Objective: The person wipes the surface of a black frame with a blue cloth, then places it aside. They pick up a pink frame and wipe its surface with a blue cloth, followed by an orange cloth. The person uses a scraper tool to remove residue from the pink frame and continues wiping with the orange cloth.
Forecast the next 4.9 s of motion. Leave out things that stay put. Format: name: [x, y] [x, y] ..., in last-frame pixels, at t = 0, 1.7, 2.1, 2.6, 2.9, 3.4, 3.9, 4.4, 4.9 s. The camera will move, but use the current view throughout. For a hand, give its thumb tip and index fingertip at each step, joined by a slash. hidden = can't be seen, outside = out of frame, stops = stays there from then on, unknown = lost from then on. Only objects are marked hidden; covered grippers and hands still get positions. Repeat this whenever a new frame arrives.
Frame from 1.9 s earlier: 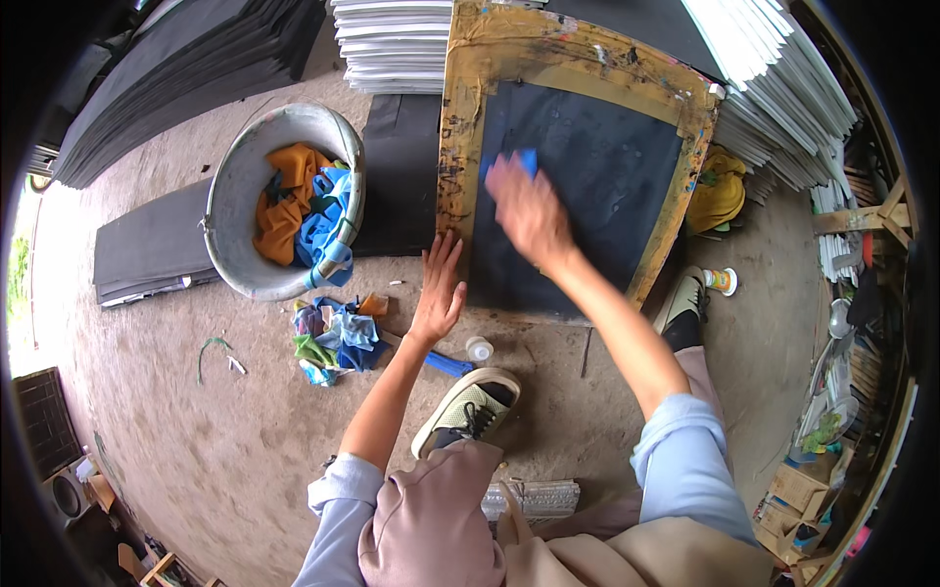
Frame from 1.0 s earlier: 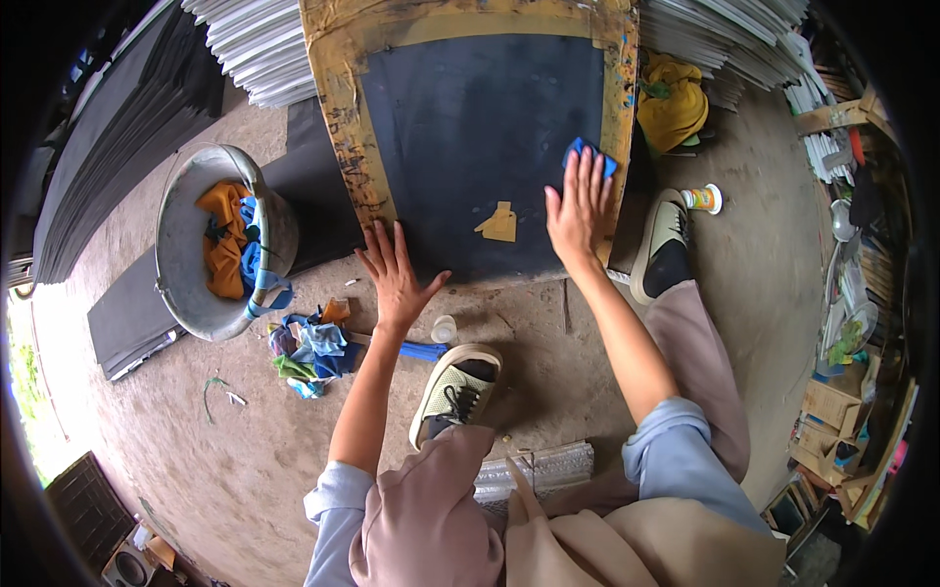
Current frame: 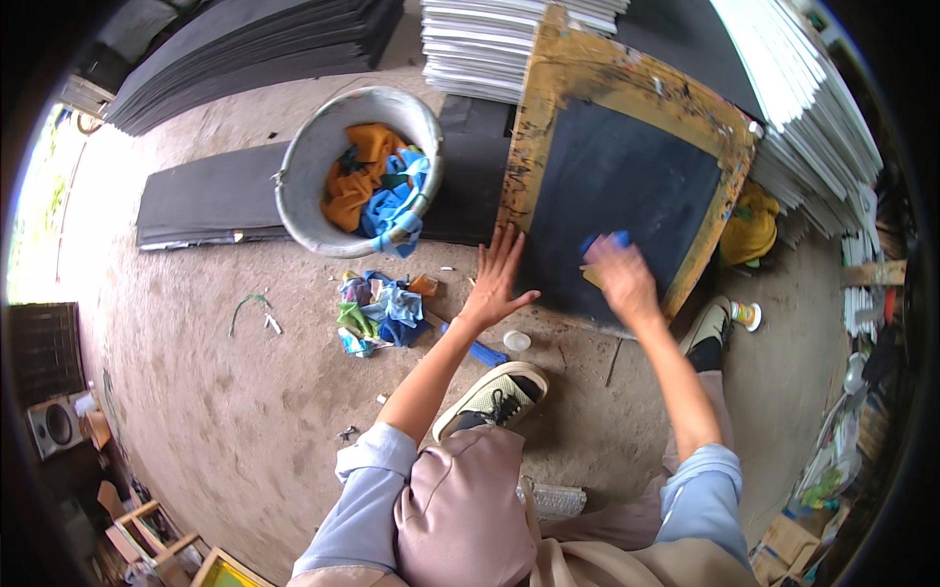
small blue cloth: [608, 244] [617, 264] [567, 268] [555, 257] [628, 78] [679, 226] [685, 243] [663, 300] [667, 279]
left hand: [539, 293]/[518, 233] [527, 264]/[520, 223] [529, 248]/[508, 207] [526, 249]/[506, 208] [527, 252]/[505, 209] [536, 257]/[504, 208] unknown
right hand: [608, 266]/[599, 239] [590, 294]/[588, 264] [554, 304]/[548, 274] [551, 289]/[537, 266] [597, 109]/[599, 74] [642, 248]/[653, 216] [650, 249]/[676, 227] [628, 299]/[655, 284] [617, 285]/[649, 260]

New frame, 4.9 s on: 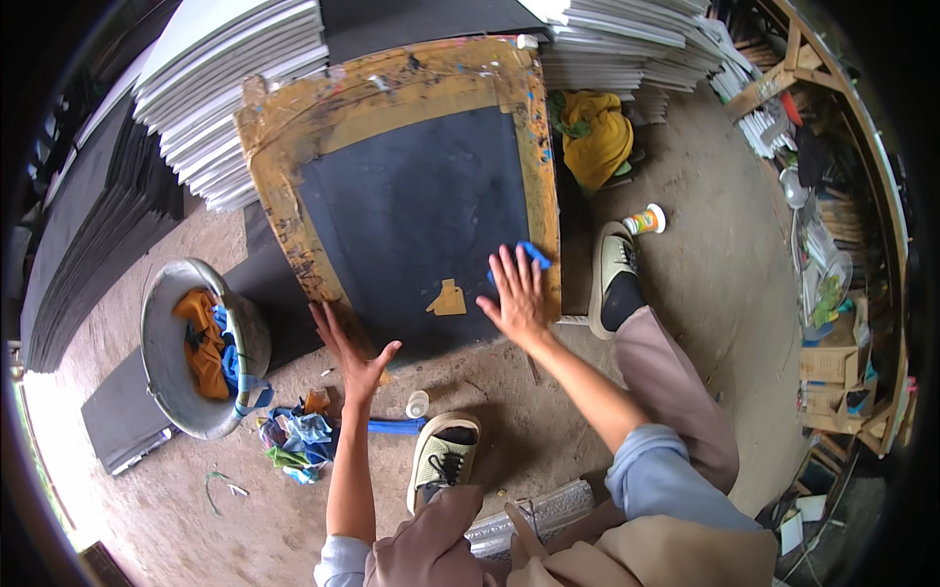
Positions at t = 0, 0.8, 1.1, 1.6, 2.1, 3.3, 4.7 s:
small blue cloth: [527, 258] [339, 82] [368, 296] [418, 300] [512, 277] [373, 275] [496, 351]
left hand: [403, 342]/[324, 302] [317, 337]/[313, 306] [303, 343]/[312, 312] [332, 341]/[320, 319] [336, 334]/[315, 315] [324, 338]/[321, 314] [328, 314]/[326, 306]
right hand: [480, 296]/[496, 254] [318, 140]/[301, 97] [379, 330]/[349, 314] [393, 336]/[393, 298] [472, 288]/[508, 258] [387, 312]/[354, 285] [554, 262]/[569, 245]

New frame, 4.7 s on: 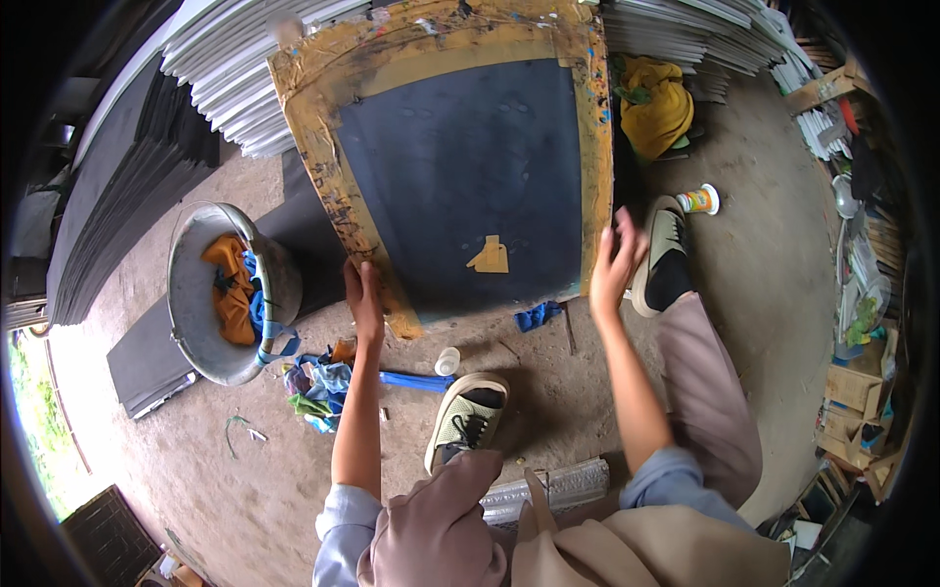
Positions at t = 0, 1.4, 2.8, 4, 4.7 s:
black screen frame with wooden border: [467, 176] hidden [325, 498] [503, 36] hidden
small blue cloth: [536, 316] [536, 316] [538, 318] [506, 376] [506, 376]
left hand: [365, 262]/[364, 254] [41, 379]/[103, 186] [131, 469]/[148, 444] [287, 187]/[298, 174] unknown

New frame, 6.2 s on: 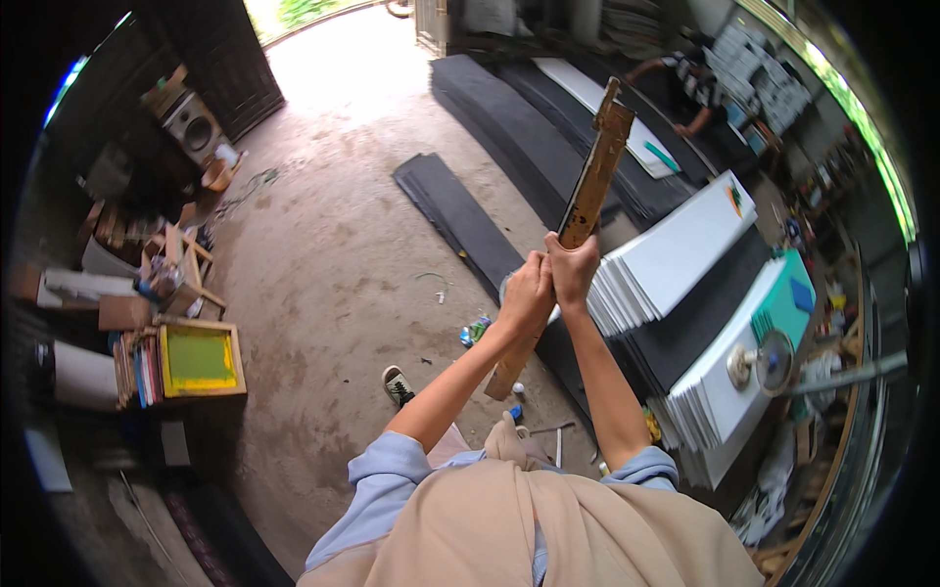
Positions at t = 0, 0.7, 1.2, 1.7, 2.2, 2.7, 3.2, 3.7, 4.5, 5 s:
black screen frame with wooden border: [566, 242] [249, 201] [190, 244] [197, 329] [212, 345] [216, 351] [210, 354] [203, 359] stops
left hand: [546, 256]/[548, 263] [212, 234]/[209, 247] [170, 295]/[161, 315] [196, 374]/[200, 389] [212, 389]/[215, 394] [215, 387]/[216, 396] [203, 387]/[210, 399] [198, 376]/[198, 398] [360, 347]/[385, 354] [398, 389]/[418, 386]
right hand: [550, 236]/[586, 214] [270, 144]/[274, 127] [205, 188]/[207, 178] [189, 279]/[191, 274] [206, 305]/[205, 299] [211, 317]/[212, 309] [205, 319]/[205, 310] [211, 310]/[209, 305] [275, 381]/[277, 387] [313, 457]/[318, 461]

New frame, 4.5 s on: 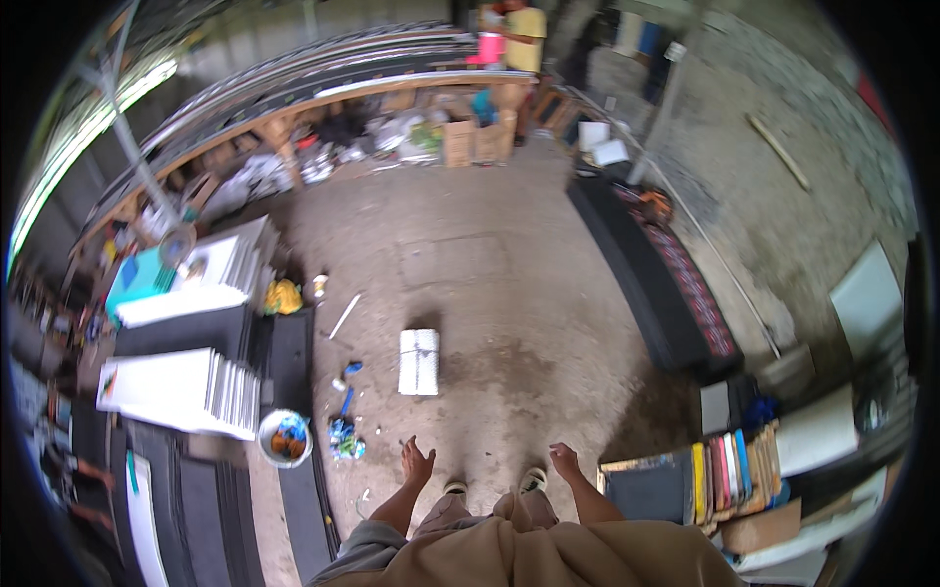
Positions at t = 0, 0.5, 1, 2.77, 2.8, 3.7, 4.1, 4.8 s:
left hand: [435, 452]/[413, 435] [418, 404]/[402, 401] [424, 328]/[409, 328] [321, 179]/[320, 183] [319, 178]/[318, 182] [251, 203]/[251, 209] [218, 215]/[218, 222] [205, 224]/[204, 228]
right hand: [551, 451]/[551, 445] [534, 373]/[532, 370] [532, 294]/[530, 294] [370, 146]/[370, 149] [368, 146]/[368, 149] [270, 175]/[269, 178] [231, 194]/[230, 198] [209, 233]/[208, 233]

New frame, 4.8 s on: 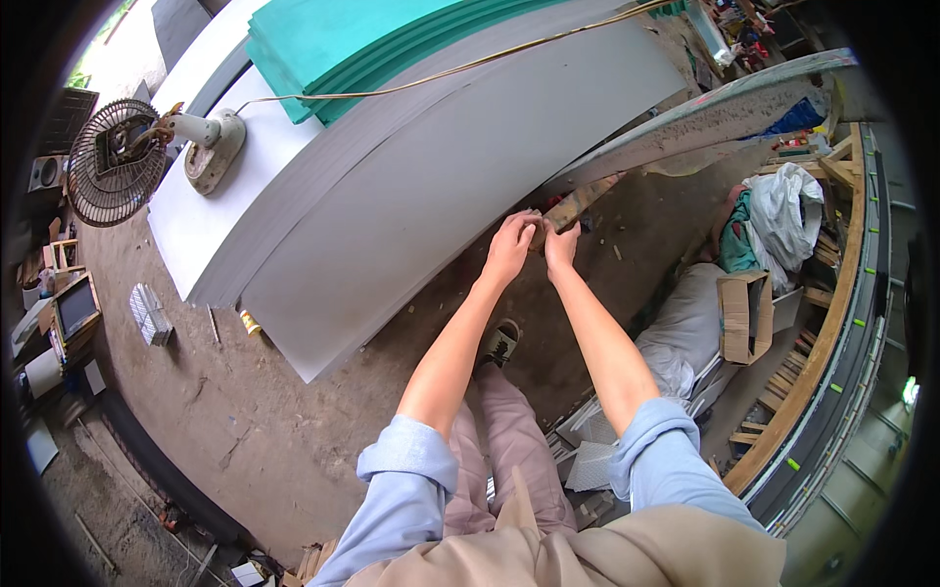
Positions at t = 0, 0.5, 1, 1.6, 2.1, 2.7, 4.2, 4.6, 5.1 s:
pink screen frame with wooden border: [577, 208] [613, 237] [575, 306] [591, 383] [498, 446] [279, 465] [128, 342] [129, 296] [141, 262]
left hand: [532, 224]/[534, 212] [552, 260]/[554, 247] [550, 284]/[555, 269] [651, 302]/[652, 270] [303, 510]/[309, 481] [167, 541]/[166, 530] [65, 388]/[66, 389] [57, 316]/[58, 306] [70, 253]/[75, 243]
right hand: [544, 218]/[573, 221] [579, 259]/[601, 265] [617, 331]/[619, 326] [599, 555]/[631, 514] outside outside [92, 390]/[79, 379] [78, 350]/[68, 336] [86, 300]/[79, 284]

